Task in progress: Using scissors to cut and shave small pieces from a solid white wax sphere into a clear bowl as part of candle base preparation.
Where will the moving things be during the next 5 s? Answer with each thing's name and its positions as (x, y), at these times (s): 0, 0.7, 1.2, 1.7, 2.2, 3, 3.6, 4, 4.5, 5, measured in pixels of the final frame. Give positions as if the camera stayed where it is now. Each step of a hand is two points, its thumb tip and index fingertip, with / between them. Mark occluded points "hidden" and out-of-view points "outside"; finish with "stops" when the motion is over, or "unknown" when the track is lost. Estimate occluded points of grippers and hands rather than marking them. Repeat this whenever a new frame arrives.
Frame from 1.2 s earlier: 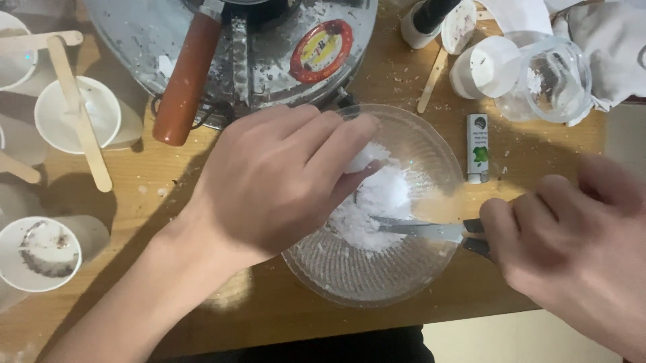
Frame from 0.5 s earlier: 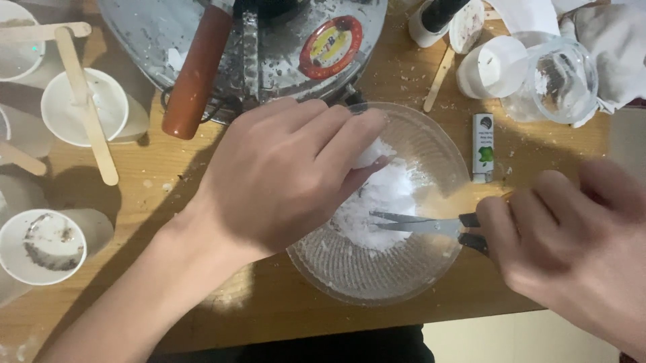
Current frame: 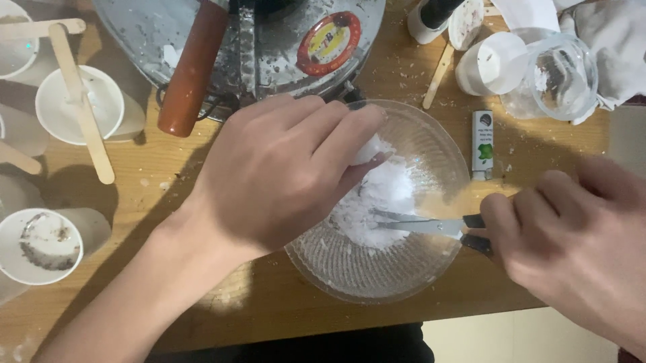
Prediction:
orange and black handled scissors: (458, 228) (461, 230) (462, 230) (484, 240) (512, 285) (446, 259) (448, 271) (444, 271) (438, 265) (447, 263)
white wax sphere: (364, 150) (364, 148) (364, 147) (372, 146) (400, 190) (413, 238) (405, 254) (411, 259) (411, 254) (402, 242)
left hand: (375, 146)/(375, 122) (382, 143)/(374, 124) (381, 142)/(372, 122) (393, 154)/(392, 117) (431, 228)/(400, 194) (428, 260)/(422, 221) (416, 255)/(406, 248) (418, 262)/(409, 241) (413, 256)/(408, 231) (414, 241)/(399, 222)
right hand: (472, 204)/(542, 251) (541, 203)/(548, 251) (530, 197)/(546, 261) (480, 262)/(566, 239) (453, 299)/(511, 280) (423, 286)/(491, 279) (431, 293)/(511, 311) (429, 297)/(498, 303) (412, 304)/(493, 294) (426, 296)/(508, 302)

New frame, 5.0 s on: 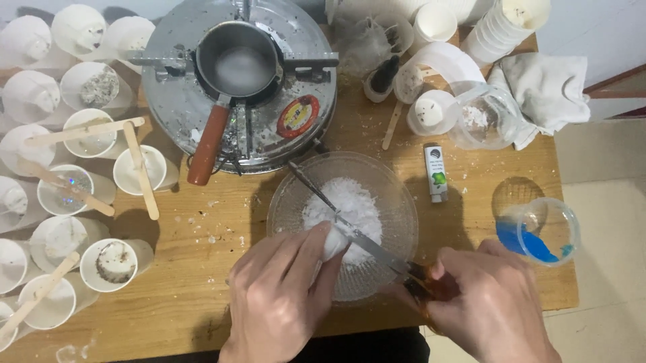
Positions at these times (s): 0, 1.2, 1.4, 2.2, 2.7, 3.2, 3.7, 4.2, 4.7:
orange and black handled scissors: (402, 268) (398, 259) (401, 265) (399, 268) (399, 273) (399, 279) (396, 273) (428, 256) (399, 225)
white wax sphere: (334, 242) (335, 235) (329, 237) (332, 241) (334, 240) (336, 247) (334, 240) (333, 239) (301, 247)
left hand: (343, 242)/(331, 229) (339, 242)/(328, 224) (339, 240)/(327, 221) (343, 241)/(328, 229) (343, 242)/(331, 233) (343, 252)/(330, 236) (337, 242)/(326, 229) (341, 245)/(325, 225) (310, 248)/(307, 243)
right hand: (387, 296)/(449, 296) (384, 299)/(431, 279) (384, 293)/(441, 291) (385, 299)/(440, 299) (383, 299)/(436, 298) (376, 320)/(433, 302) (378, 317)/(425, 290) (420, 287)/(463, 282) (422, 257)/(440, 225)

